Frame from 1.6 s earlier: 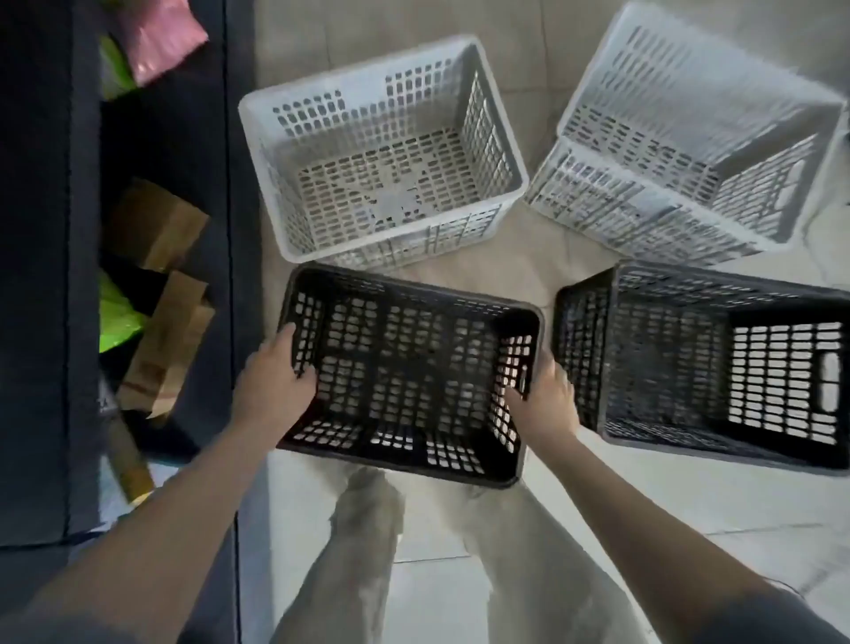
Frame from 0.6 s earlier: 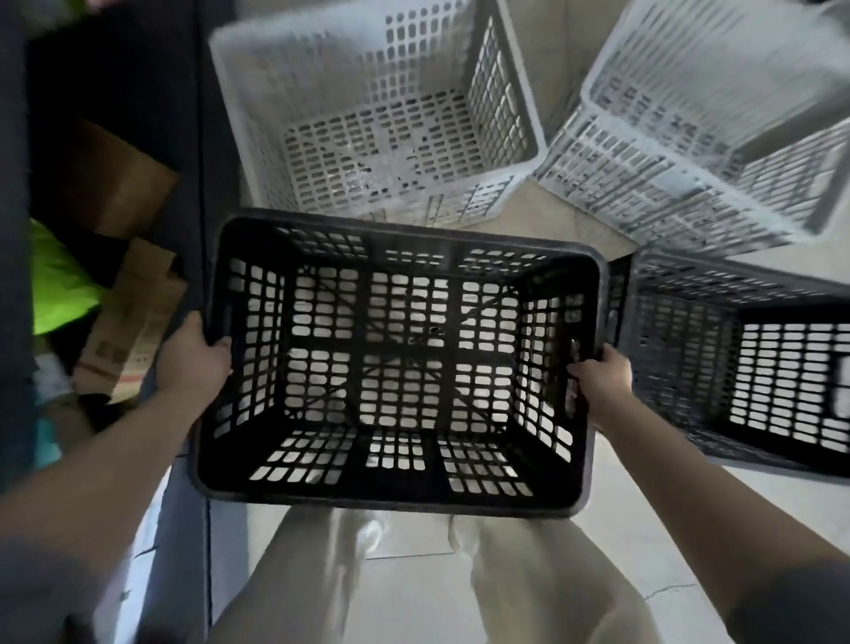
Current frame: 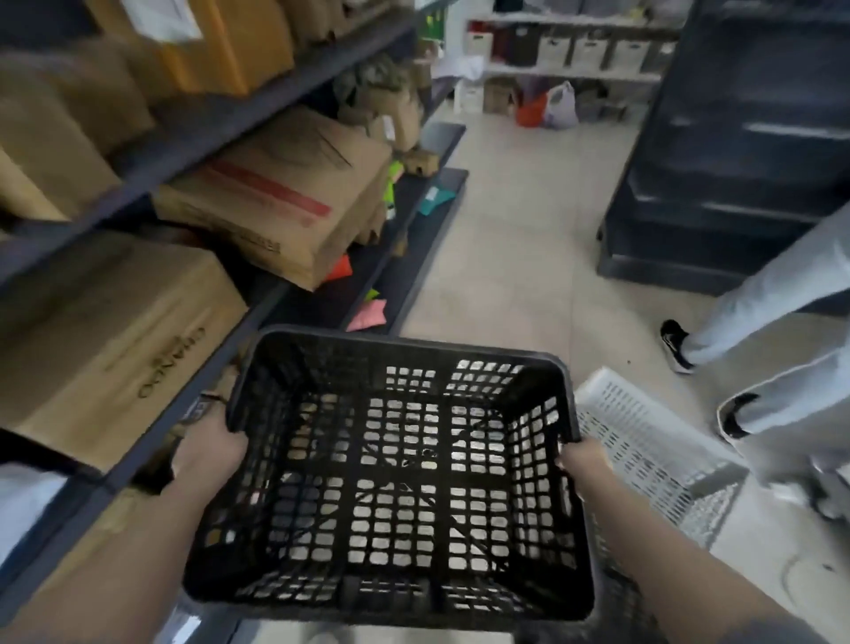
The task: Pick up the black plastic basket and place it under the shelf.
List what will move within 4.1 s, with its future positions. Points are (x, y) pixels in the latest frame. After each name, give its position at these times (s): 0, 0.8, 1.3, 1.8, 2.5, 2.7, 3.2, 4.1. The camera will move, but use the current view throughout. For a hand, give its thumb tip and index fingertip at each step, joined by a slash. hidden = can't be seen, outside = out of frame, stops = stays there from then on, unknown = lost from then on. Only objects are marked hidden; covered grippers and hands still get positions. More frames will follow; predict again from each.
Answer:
black plastic basket: (396, 475) outside hidden hidden hidden outside outside outside
right hand: (558, 455)/(553, 452) (488, 627)/(472, 596) unknown

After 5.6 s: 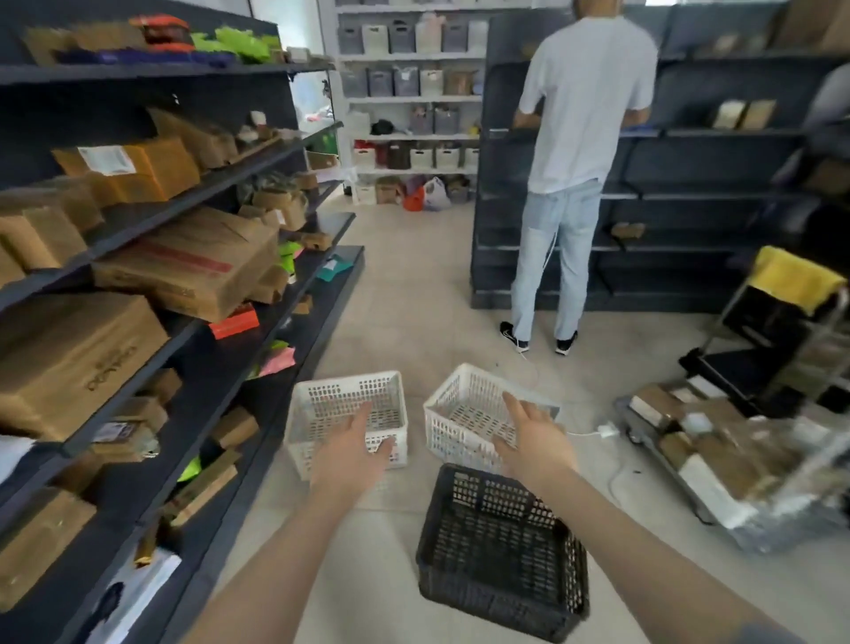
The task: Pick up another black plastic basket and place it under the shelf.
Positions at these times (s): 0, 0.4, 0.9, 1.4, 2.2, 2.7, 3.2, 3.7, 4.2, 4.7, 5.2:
black plastic basket: (502, 551) (502, 551) (502, 551) (502, 542) (460, 479) (356, 419) outside outside outside outside outside
left hand: (390, 432)/(364, 394) (458, 426)/(445, 402) (474, 483)/(462, 465) (446, 513)/(433, 492) (375, 472)/(369, 464) (187, 487)/(162, 486) unknown
right hand: (494, 432)/(506, 388) (555, 457)/(572, 441) (575, 510)/(596, 506) (575, 559)/(593, 552) (549, 466)/(551, 461) (441, 343)/(441, 340) (152, 516)/(144, 508) outside outside outside outside

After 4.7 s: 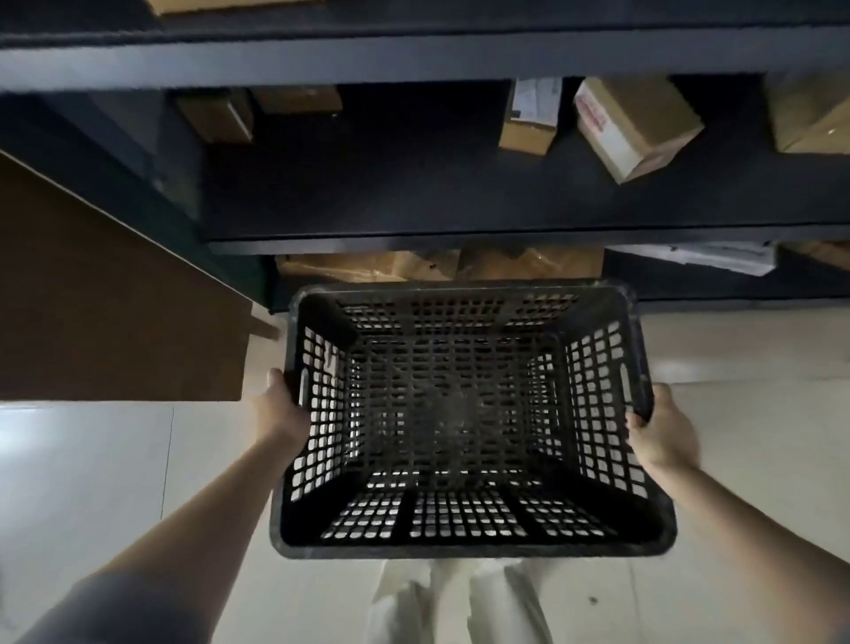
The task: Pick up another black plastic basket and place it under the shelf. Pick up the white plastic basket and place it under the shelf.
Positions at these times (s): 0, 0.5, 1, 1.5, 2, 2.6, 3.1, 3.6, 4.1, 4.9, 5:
black plastic basket: (467, 418) (470, 415) (484, 426) (484, 426) (484, 426) hidden hidden hidden hidden hidden hidden
left hand: (284, 412)/(286, 392) (285, 419)/(285, 398) (357, 369)/(312, 320) outside/(759, 175) unknown
right hand: (639, 415)/(642, 403) (636, 418)/(639, 403) (590, 389)/(629, 332) outside unknown

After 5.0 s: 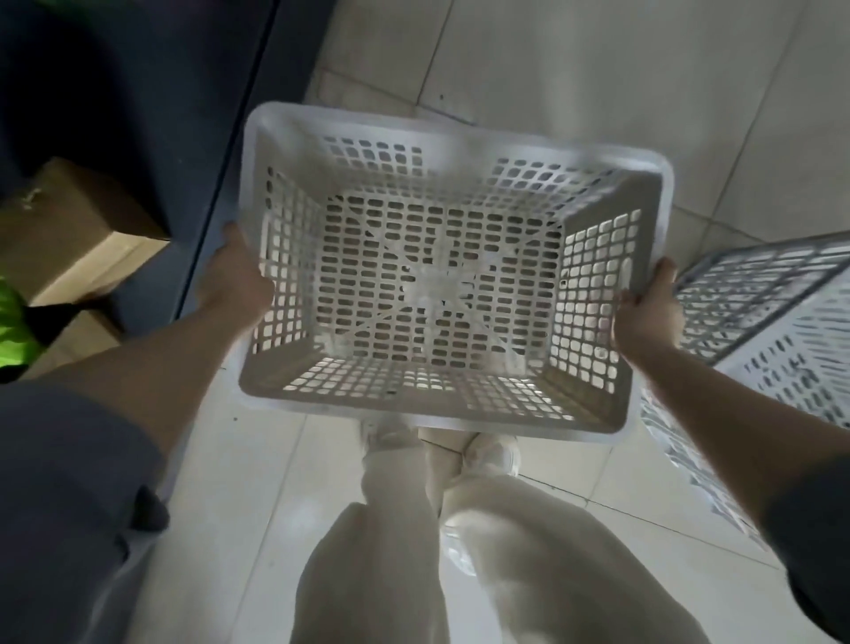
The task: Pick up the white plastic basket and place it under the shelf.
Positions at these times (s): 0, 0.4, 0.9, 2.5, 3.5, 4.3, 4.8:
white plastic basket: (449, 276) (437, 315) hidden hidden hidden hidden hidden
left hand: (248, 280)/(231, 231) (63, 368)/(28, 307) unknown
right hand: (640, 296)/(655, 270) (795, 284)/(801, 240) unknown

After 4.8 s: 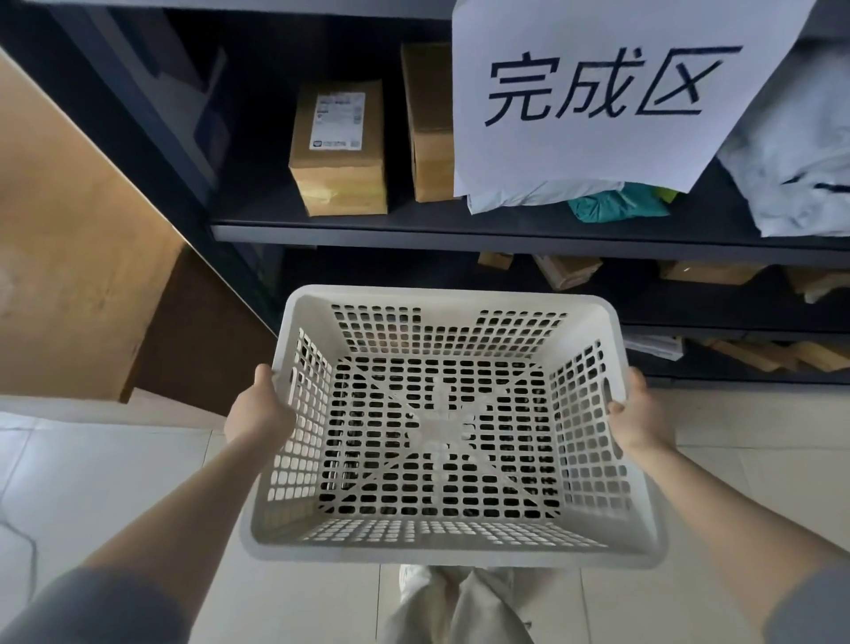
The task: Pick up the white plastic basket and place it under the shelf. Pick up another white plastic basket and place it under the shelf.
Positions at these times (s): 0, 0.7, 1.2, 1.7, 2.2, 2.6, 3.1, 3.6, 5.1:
white plastic basket: (449, 425) (456, 428) outside stops
left hand: (263, 414)/(270, 380) (280, 414)/(276, 373) (422, 334)/(412, 266) outside outside outside outside outside outside
right hand: (624, 402)/(634, 365) (632, 414)/(645, 366) (637, 364)/(663, 309) outside outside outside outside outside unknown

